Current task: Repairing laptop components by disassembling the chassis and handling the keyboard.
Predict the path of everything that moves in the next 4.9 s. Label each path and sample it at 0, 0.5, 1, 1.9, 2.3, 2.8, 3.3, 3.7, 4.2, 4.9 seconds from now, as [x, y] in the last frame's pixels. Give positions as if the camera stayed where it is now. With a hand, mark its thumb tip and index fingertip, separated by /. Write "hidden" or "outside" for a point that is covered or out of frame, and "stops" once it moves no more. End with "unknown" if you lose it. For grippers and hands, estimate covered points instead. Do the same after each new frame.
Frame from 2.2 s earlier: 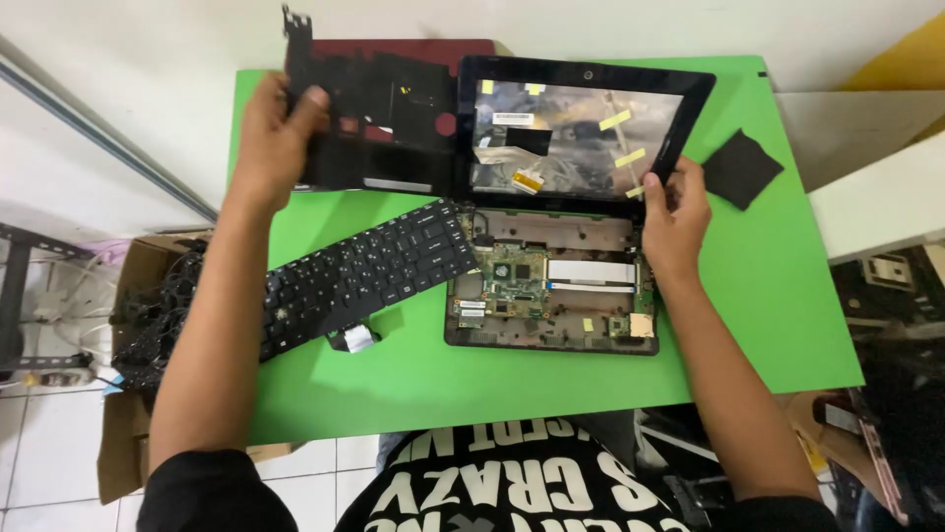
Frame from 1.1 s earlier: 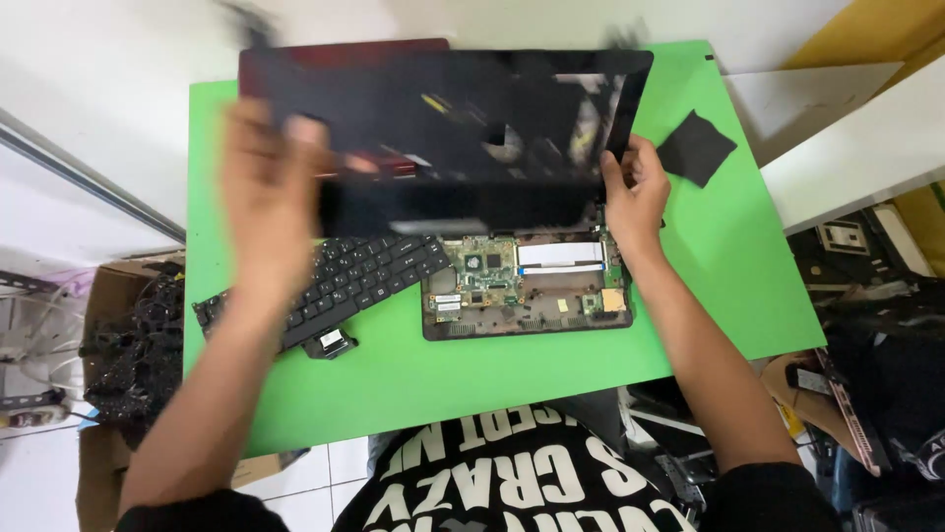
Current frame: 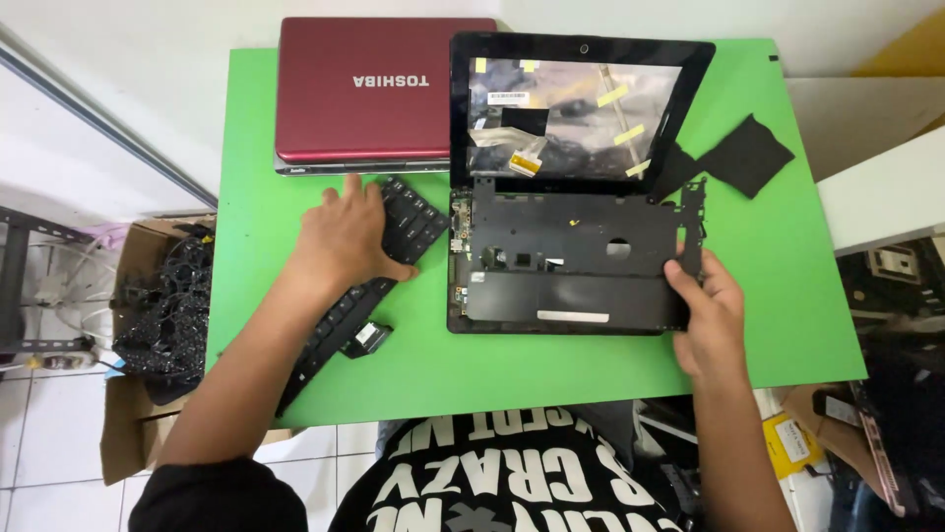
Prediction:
black palmrest cover panel: [583, 254] [563, 264] [556, 265] [548, 265] [549, 265] [543, 268] [550, 267] [550, 267] [549, 267] [612, 196]
left hand: [409, 284]/[368, 203] [417, 238]/[339, 178] [481, 324]/[446, 208] [484, 325]/[465, 206] [484, 320]/[471, 207] [456, 222]/[444, 175] [451, 199]/[449, 194] [453, 202]/[455, 192] [461, 222]/[460, 193] [465, 222]/[488, 199]
right hand: [670, 264]/[674, 250] [648, 268]/[666, 233] [644, 275]/[661, 241] [638, 275]/[648, 245] [641, 276]/[656, 244] [637, 274]/[649, 248] [636, 276]/[647, 243] [638, 274]/[648, 241] [597, 268]/[607, 231] [664, 127]/[665, 152]

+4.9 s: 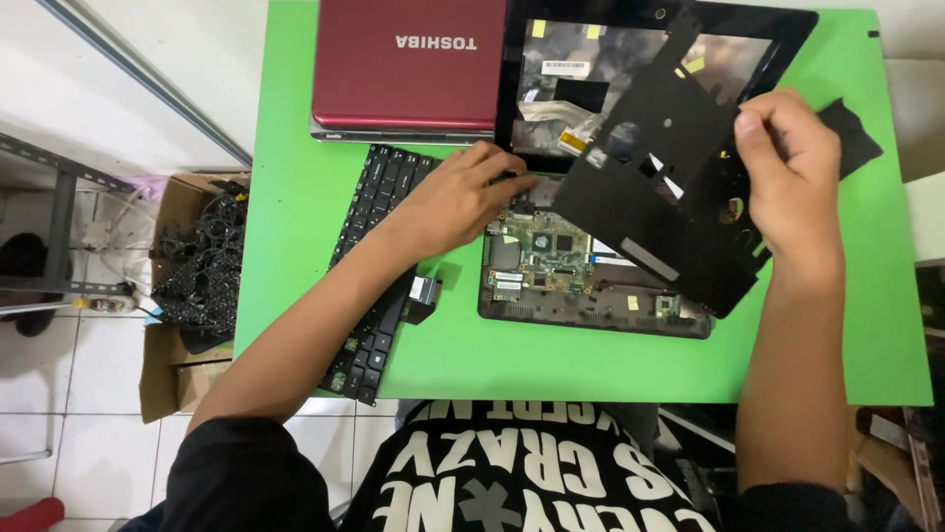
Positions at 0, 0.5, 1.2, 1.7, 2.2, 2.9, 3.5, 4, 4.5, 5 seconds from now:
left hand: [506, 202]/[534, 179] [512, 208]/[510, 200] [511, 201]/[526, 193] [510, 203]/[524, 199] [524, 203]/[514, 209] [518, 221]/[521, 216] [504, 194]/[505, 188] [489, 197]/[511, 199] [510, 213]/[504, 211] [503, 209]/[517, 189]
right hand: [744, 110]/[741, 139] [749, 116]/[743, 143] [750, 117]/[743, 141] [748, 118]/[742, 143] [745, 116]/[735, 140] [742, 119]/[730, 139] [775, 117]/[760, 144] [768, 116]/[752, 144] [747, 118]/[737, 146] [748, 119]/[733, 140]

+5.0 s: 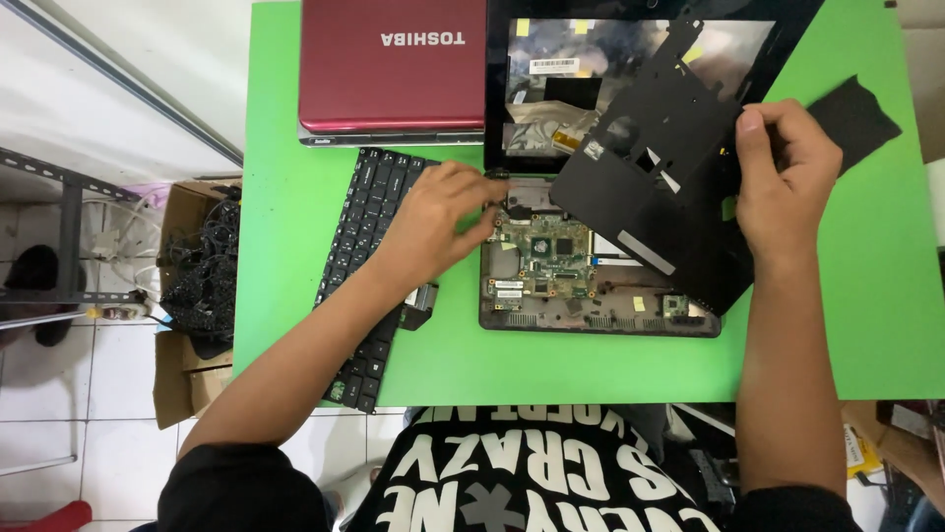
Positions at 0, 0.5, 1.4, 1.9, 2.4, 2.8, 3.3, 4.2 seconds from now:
black palmrest cover panel: [664, 173] [659, 178] [598, 255] [592, 262] [591, 260] [600, 263] stops
left hand: [495, 214]/[509, 192] [501, 205]/[505, 184] [496, 200]/[495, 175] [492, 212]/[496, 181] [493, 211]/[509, 204] [497, 220]/[506, 223] [512, 345]/[502, 306] [553, 330]/[528, 335]
right hand: [750, 110]/[735, 132] [746, 112]/[733, 116] [586, 186]/[574, 185] [577, 198]/[568, 197] [568, 209]/[567, 207] [513, 347]/[523, 315] [531, 332]/[533, 314] [548, 325]/[550, 323]

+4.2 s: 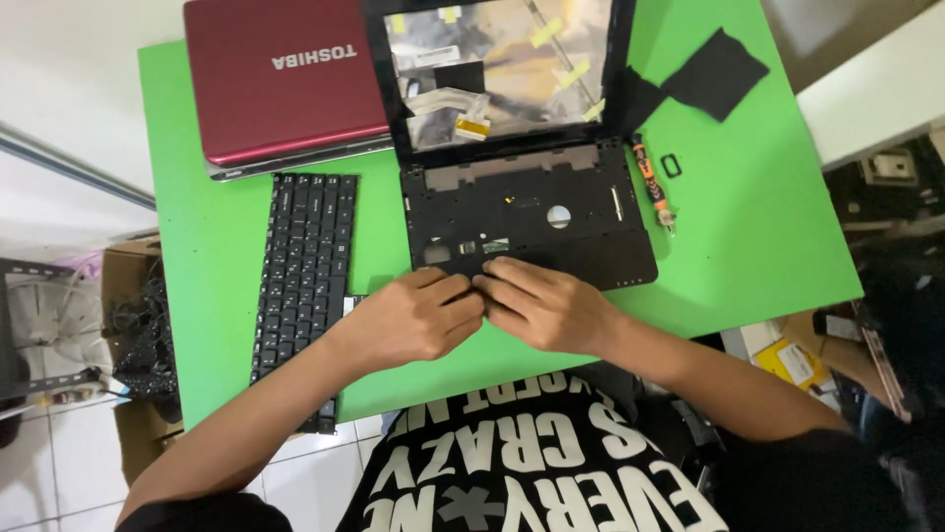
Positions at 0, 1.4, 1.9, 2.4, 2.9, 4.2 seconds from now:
left hand: [485, 307]/[464, 317] [523, 304]/[519, 301] [552, 293]/[545, 296] [556, 295]/[547, 304] [593, 289]/[586, 293] [610, 299]/[596, 302]
right hand: [481, 304]/[485, 303] [586, 290]/[576, 290] [574, 286]/[573, 289] [570, 298]/[566, 299] [624, 269]/[634, 279] [616, 279]/[621, 292]

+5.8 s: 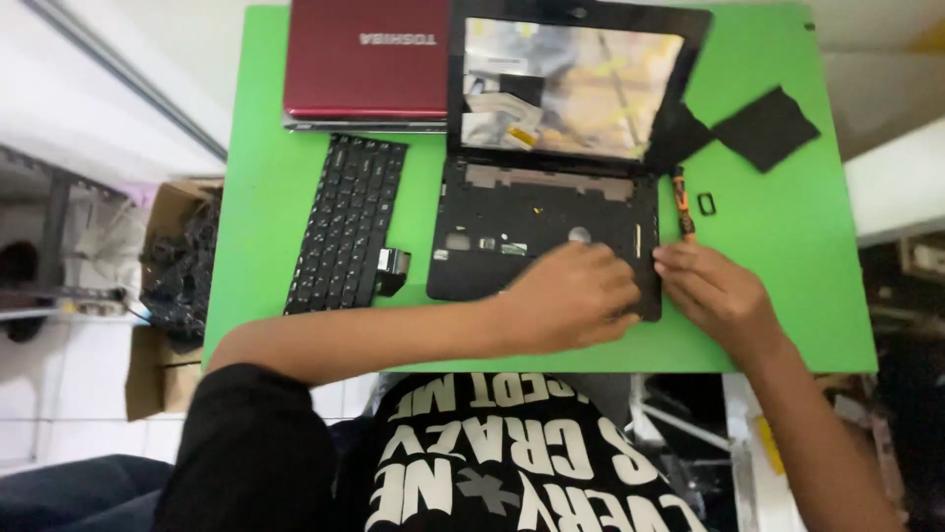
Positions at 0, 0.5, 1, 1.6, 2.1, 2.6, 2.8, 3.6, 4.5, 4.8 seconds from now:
black palmrest cover panel: [546, 244] [529, 254] [516, 245] [505, 207] [508, 209] [525, 214] [541, 232] [551, 231] [533, 242] [533, 242]
red ASUS netbook: [552, 164] [552, 164] [525, 174] [498, 162] [505, 166] [526, 164] [540, 170] [547, 174] stops
left hand: [634, 317]/[621, 300] [440, 187]/[425, 208] [432, 186]/[419, 200] [427, 247]/[427, 233] [430, 252]/[410, 255] [434, 274]/[422, 251] [438, 258]/[432, 251] [498, 308]/[532, 255] [490, 312]/[515, 272] [389, 128]/[390, 117]
right hand: [658, 273]/[659, 273] [628, 258]/[611, 254] [427, 304]/[421, 288] [447, 259]/[438, 234] [446, 259]/[437, 249] [485, 263]/[488, 265] [484, 288]/[483, 293] [521, 289]/[514, 285] [731, 188]/[738, 170] [701, 200]/[707, 197]

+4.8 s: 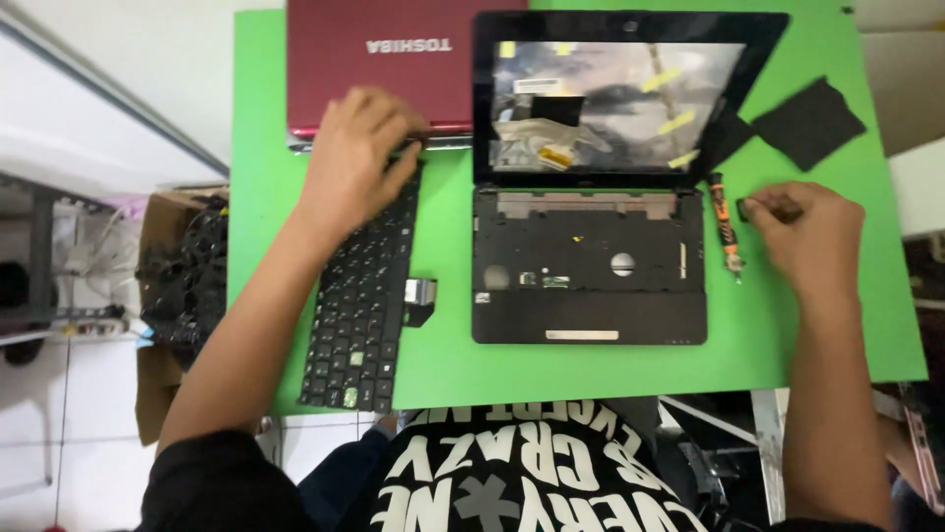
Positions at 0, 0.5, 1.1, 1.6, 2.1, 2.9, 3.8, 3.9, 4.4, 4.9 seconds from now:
red ASUS netbook: [588, 186] [588, 186] [588, 186] [588, 186] [588, 186] [576, 201] [584, 270] [584, 271] [581, 258] [442, 18]
red Toshiba laptop: [390, 64] [393, 61] [385, 43] [380, 55] [381, 62] [423, 70] stops
left hand: [418, 141]/[420, 129] [398, 133]/[401, 92] [390, 97]/[394, 67] [386, 102]/[393, 70] [395, 125]/[400, 94] [470, 132]/[489, 68] [530, 343]/[572, 334] [527, 356]/[583, 320] [486, 361]/[541, 210] [373, 125]/[362, 32]
right hand: [747, 205]/[753, 201] [654, 158]/[655, 146] [401, 143]/[408, 125] [398, 144]/[402, 96] [441, 219]/[396, 165] [597, 357]/[600, 303] [692, 309]/[720, 307] [724, 261]/[725, 246] [688, 247]/[695, 226] outside

